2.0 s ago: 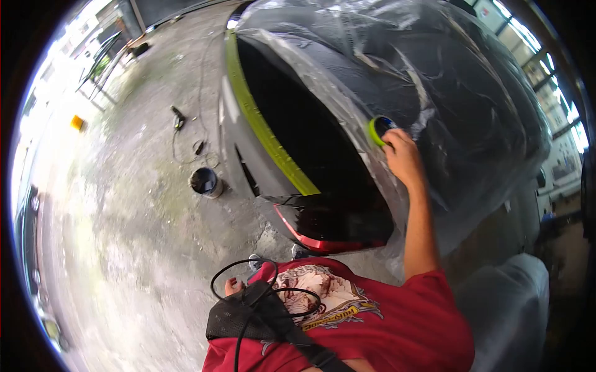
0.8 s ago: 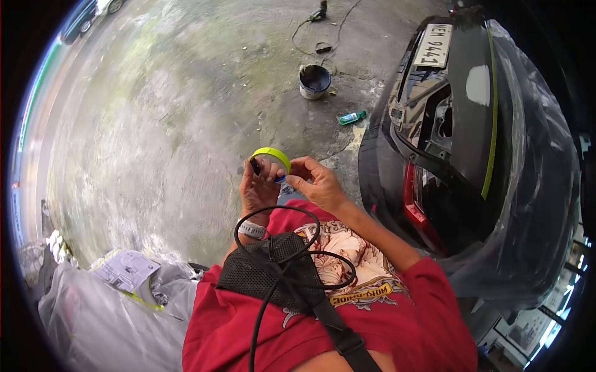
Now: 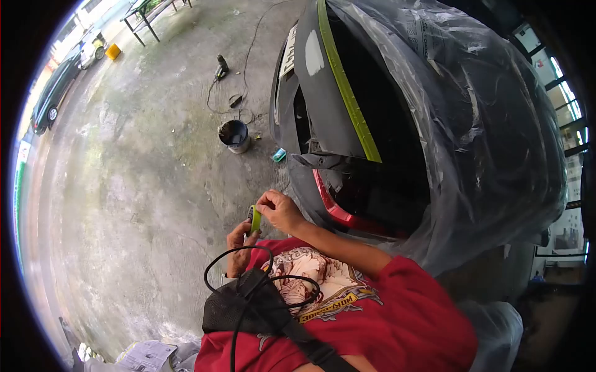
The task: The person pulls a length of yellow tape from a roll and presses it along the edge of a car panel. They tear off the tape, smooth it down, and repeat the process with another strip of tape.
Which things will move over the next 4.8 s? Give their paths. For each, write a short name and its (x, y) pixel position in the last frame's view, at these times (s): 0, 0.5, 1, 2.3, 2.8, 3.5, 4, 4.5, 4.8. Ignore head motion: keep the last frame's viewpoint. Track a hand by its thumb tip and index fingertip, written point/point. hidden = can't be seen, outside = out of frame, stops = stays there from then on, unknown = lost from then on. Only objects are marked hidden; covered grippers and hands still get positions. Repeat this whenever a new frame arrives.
roll of yellow tape with blue core: (254, 219) (259, 222) (223, 222) (134, 220) (142, 221) (103, 208) (85, 183) (85, 177) (166, 196)
short strip of yellow tape: hidden hidden hidden (201, 188) (208, 192) (194, 194) (191, 183) (172, 189) (203, 220)
left hand: (257, 230)/(256, 227) (262, 233)/(261, 229) (234, 231)/(236, 228) (154, 213)/(150, 220) (158, 220)/(153, 224) (121, 207)/(117, 216) (101, 185)/(98, 192) (117, 183)/(108, 190) (180, 199)/(164, 203)
right hand: (257, 205)/(260, 205) (259, 208)/(265, 208) (243, 200)/(250, 201) (261, 155)/(262, 154) (267, 159)/(268, 159) (286, 173)/(286, 173) (304, 179)/(307, 177) (279, 187)/(285, 174) (199, 206)/(205, 185)

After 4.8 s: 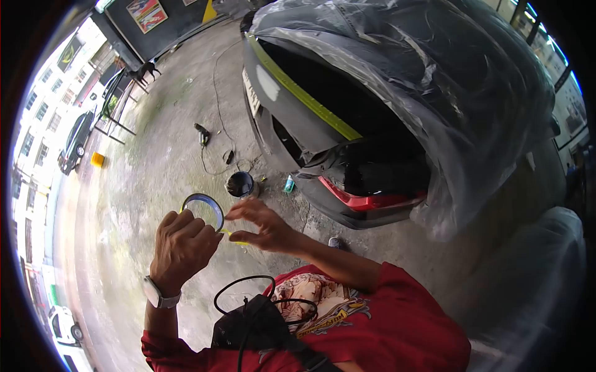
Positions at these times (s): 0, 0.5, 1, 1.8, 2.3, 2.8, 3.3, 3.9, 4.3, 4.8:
roll of yellow tape with blue core: (202, 215) (236, 202) (216, 281) (252, 304) (211, 230) (290, 121) (362, 100) stops
short strip of yellow tape: (240, 242) (268, 235) (288, 250) (337, 283) (326, 299) (360, 272) (379, 283) (329, 252) (260, 235) (301, 230)
left hand: (215, 233)/(203, 240) (256, 215)/(234, 219) (207, 272)/(215, 284) (244, 297)/(248, 305) (203, 232)/(207, 241) (287, 139)/(288, 131) (355, 111)/(359, 99) (212, 129)/(210, 117) (196, 110)/(196, 100) (235, 34)/(236, 37)
right hand: (233, 237)/(231, 217) (268, 220)/(269, 214) (318, 208)/(310, 199) (328, 316)/(421, 163) (343, 257)/(359, 141) (456, 253)/(486, 177) (503, 229)/(557, 186) (266, 162)/(218, 118) (155, 118)/(179, 43) (282, 91)/(287, 67)

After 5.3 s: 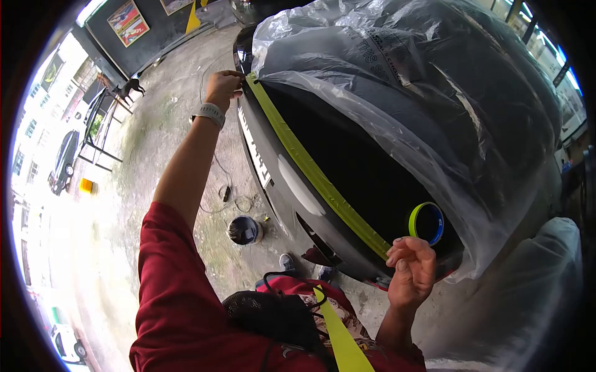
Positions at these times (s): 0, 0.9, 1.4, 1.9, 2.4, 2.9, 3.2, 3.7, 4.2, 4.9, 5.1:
long strip of yellow tape: (307, 167) (307, 167) (314, 177) (315, 197) (314, 176) (313, 176) (313, 177) (314, 178) (312, 175) (316, 181) (317, 184)
left hand: (237, 76)/(244, 73) (245, 71)/(239, 73) (227, 48)/(227, 51) (244, 15)/(233, 15) (242, 75)/(239, 81) (242, 68)/(238, 72) (248, 69)/(242, 71) (255, 21)/(254, 23) (240, 74)/(237, 80) (256, 28)/(256, 34) (259, 21)/(260, 29)
right hand: (399, 259)/(410, 237) (410, 263)/(419, 245) (397, 255)/(399, 241) (334, 148)/(335, 130) (282, 111)/(284, 100) (285, 112)/(285, 102) (284, 112)/(285, 103) (279, 124)/(279, 113) (278, 115)/(277, 106) (277, 123)/(281, 119) (280, 128)/(284, 124)

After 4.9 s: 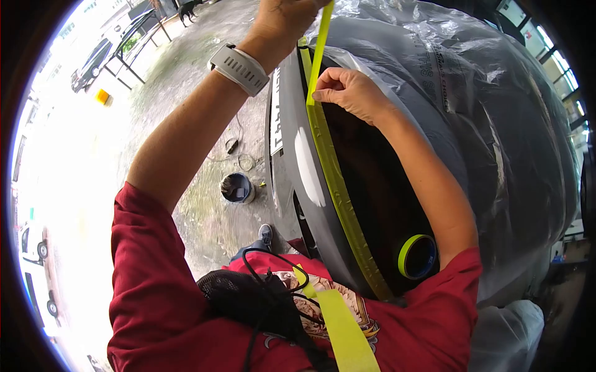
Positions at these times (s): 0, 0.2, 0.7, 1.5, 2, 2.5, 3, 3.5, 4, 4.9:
long strip of yellow tape: (330, 167) (330, 171) (332, 177) (329, 170) (329, 165) (328, 161) (327, 160) (328, 161) (330, 161) (329, 155)
left hand: outside outside outside (299, 13)/(301, 16) (300, 24)/(299, 25) (300, 29)/(298, 31) (301, 32)/(298, 34) (300, 33)/(298, 34) (300, 35)/(299, 34) (229, 128)/(234, 129)
right hand: (313, 94)/(318, 92) (314, 100)/(319, 98) (311, 103)/(318, 102) (309, 102)/(319, 94) (307, 99)/(320, 92) (305, 94)/(320, 91) (305, 90)/(320, 89) (302, 87)/(319, 87) (300, 74)/(313, 73) (314, 39)/(316, 38)

